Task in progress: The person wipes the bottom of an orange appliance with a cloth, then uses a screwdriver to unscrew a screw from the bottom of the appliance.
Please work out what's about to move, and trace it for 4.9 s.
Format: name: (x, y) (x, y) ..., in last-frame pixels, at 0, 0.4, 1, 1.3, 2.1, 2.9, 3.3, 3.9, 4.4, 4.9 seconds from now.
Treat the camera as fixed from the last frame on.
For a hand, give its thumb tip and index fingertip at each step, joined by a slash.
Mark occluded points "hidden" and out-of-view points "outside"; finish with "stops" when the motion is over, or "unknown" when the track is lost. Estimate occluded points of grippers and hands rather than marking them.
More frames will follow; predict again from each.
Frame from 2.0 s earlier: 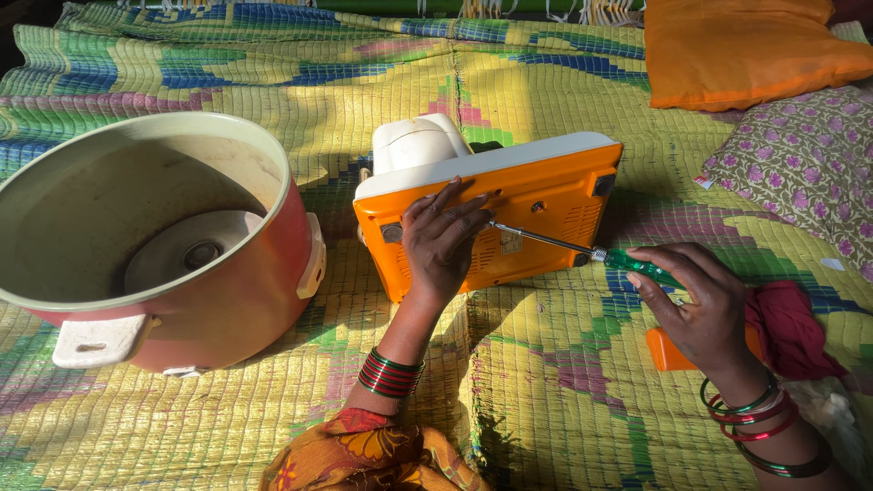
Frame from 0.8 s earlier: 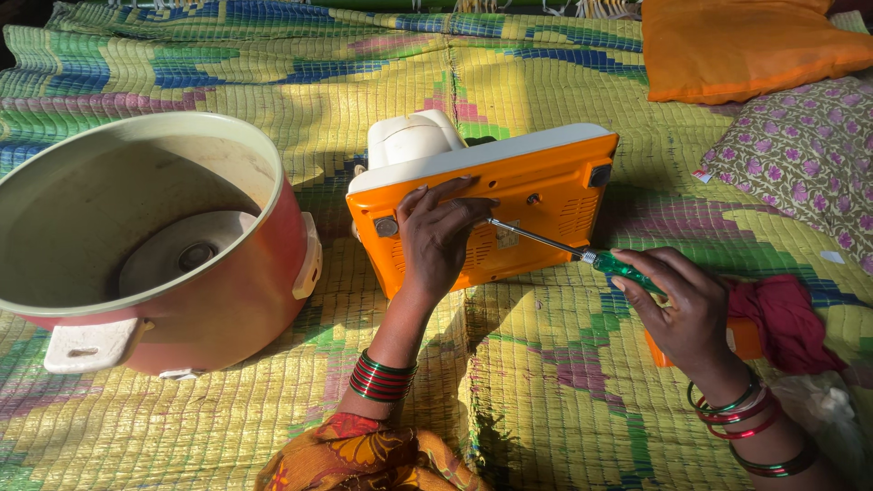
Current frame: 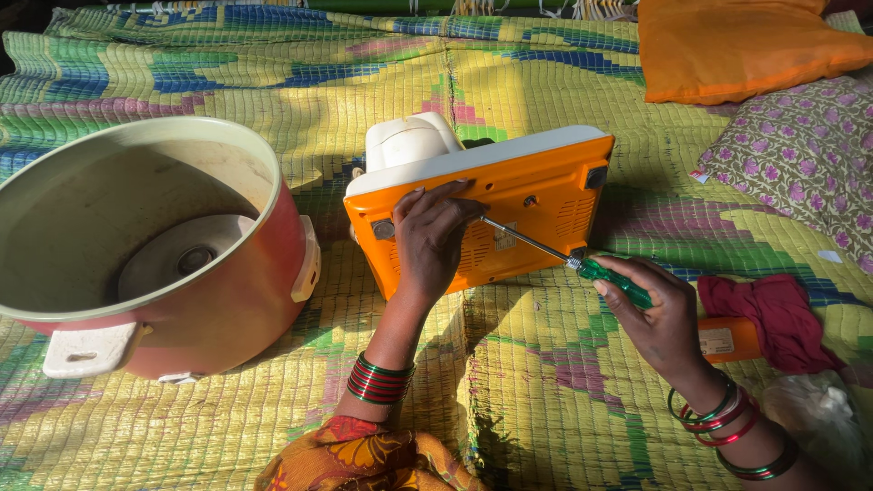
orange and white appliance: (477, 207) (480, 209) (443, 196) stops
green-handled screwdriver: (572, 262) (581, 250) (726, 191) (693, 206) (656, 212) (618, 208) (605, 214) (603, 207) (594, 211) (591, 206)
left hand: (469, 213)/(480, 209) (475, 213)/(474, 181) (424, 180)/(402, 152) (428, 185)/(414, 157) (424, 179)/(406, 150) stops
right hand: (599, 288)/(597, 259) (614, 278)/(607, 252) (747, 228)/(754, 200) (723, 235)/(728, 214) (678, 240)/(693, 212) (630, 244)/(650, 223) (612, 263)/(626, 229) (607, 248)/(626, 220) (590, 263)/(604, 229) (591, 254)/(597, 222)

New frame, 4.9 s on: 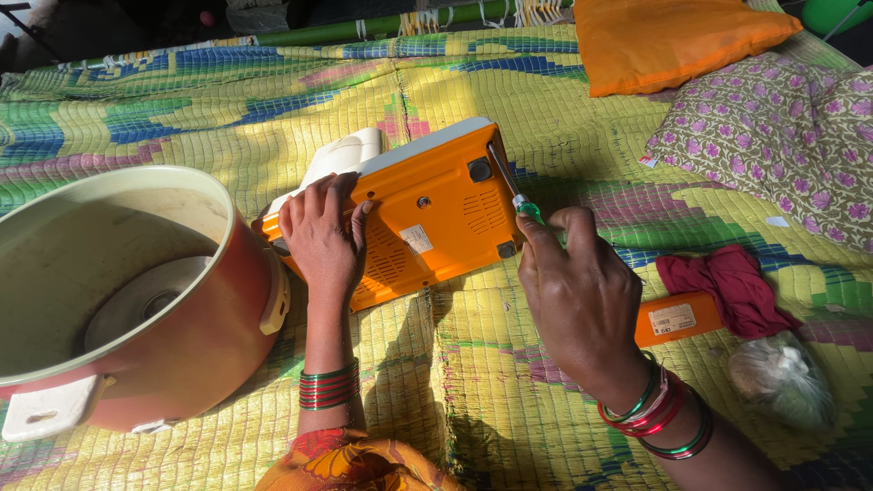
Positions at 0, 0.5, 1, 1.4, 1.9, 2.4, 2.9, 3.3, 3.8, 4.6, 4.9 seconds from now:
green-handled screwdriver: (521, 203) (512, 197) (523, 184) (513, 174) (537, 140) (511, 165) (524, 160) stops
right hand: (528, 249)/(528, 217) (525, 249)/(506, 226) (532, 226)/(547, 197) (520, 211)/(536, 189) (572, 177)/(587, 148) (533, 200)/(519, 195) (545, 206)/(551, 201) (547, 212)/(559, 187) (551, 220)/(546, 200) (542, 214)/(552, 203) (545, 215)/(550, 200)

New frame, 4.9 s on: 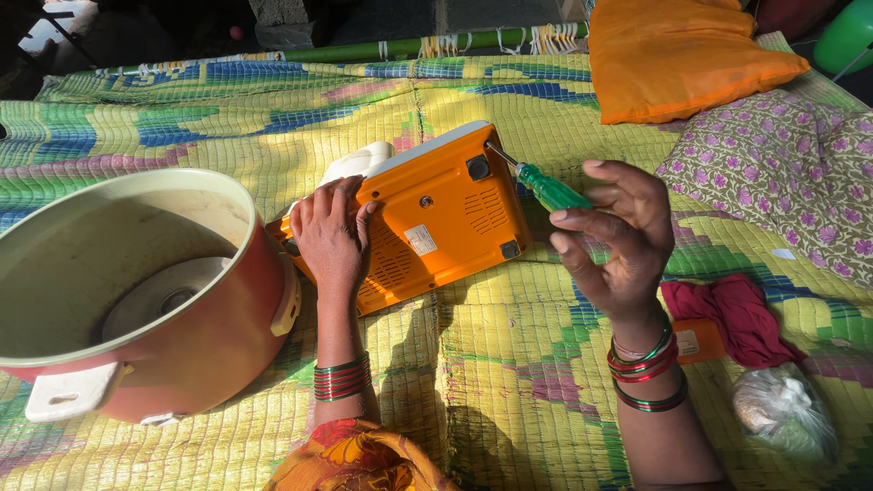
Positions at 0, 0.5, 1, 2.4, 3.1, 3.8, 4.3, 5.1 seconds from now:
right hand: (555, 230)/(561, 216) (568, 217)/(560, 198) (558, 224)/(537, 221) (543, 238)/(553, 230) (551, 237)/(541, 239) (545, 239)/(535, 232) (546, 239)/(535, 232) (542, 215)/(579, 211)

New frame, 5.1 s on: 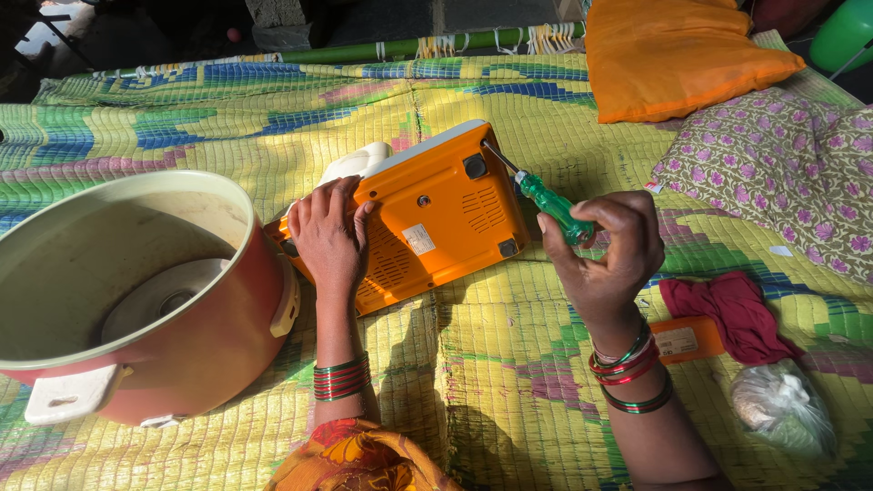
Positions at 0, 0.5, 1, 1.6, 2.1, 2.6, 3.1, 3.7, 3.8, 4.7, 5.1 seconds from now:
green-handled screwdriver: (533, 188) (538, 186) (541, 184) (539, 185) (550, 174) (537, 181) (530, 184) (525, 184) (521, 189) (540, 171) (538, 171)
right hand: (539, 214)/(575, 210) (571, 239)/(572, 202) (553, 209)/(589, 196) (562, 224)/(587, 201) (571, 202)/(591, 185) (563, 217)/(561, 189) (535, 231)/(543, 213) (533, 241)/(543, 227) (533, 236)/(533, 228) (573, 221)/(569, 198) (570, 217)/(562, 200)

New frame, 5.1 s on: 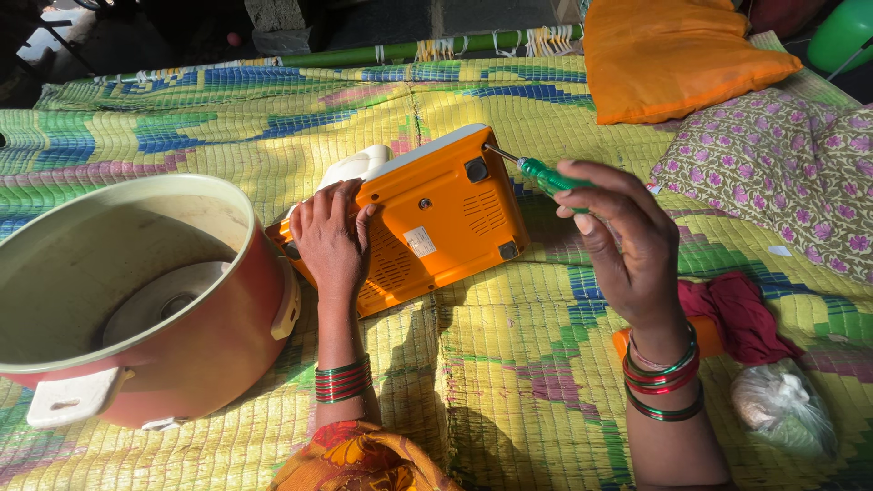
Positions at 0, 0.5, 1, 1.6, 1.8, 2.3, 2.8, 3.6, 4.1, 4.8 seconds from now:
green-handled screwdriver: (537, 172) (502, 194) (535, 189) (538, 188) (529, 192) (526, 202) (534, 195) (528, 191) (528, 189) (527, 182)
right hand: (570, 218)/(562, 201) (510, 251)/(499, 240) (535, 226)/(557, 213) (540, 226)/(550, 202) (545, 223)/(543, 209) (573, 248)/(541, 237) (562, 233)/(557, 217) (557, 231)/(544, 215) (527, 234)/(547, 206) (555, 220)/(550, 203)

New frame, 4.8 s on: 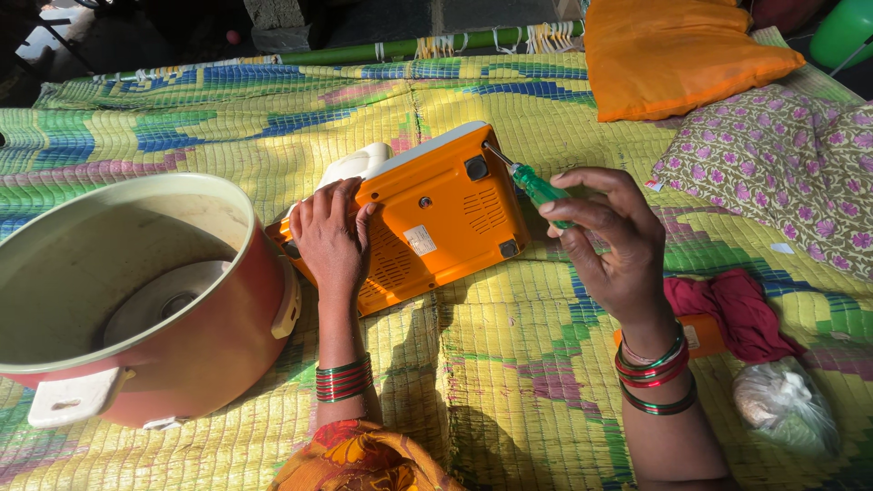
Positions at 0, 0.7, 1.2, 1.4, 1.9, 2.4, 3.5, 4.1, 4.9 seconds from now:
right hand: (556, 218)/(551, 201) (558, 213)/(557, 196) (558, 226)/(561, 205) (549, 232)/(553, 211) (566, 215)/(554, 204) (563, 223)/(558, 210) (550, 229)/(543, 216) (552, 230)/(562, 219) (554, 256)/(535, 243)

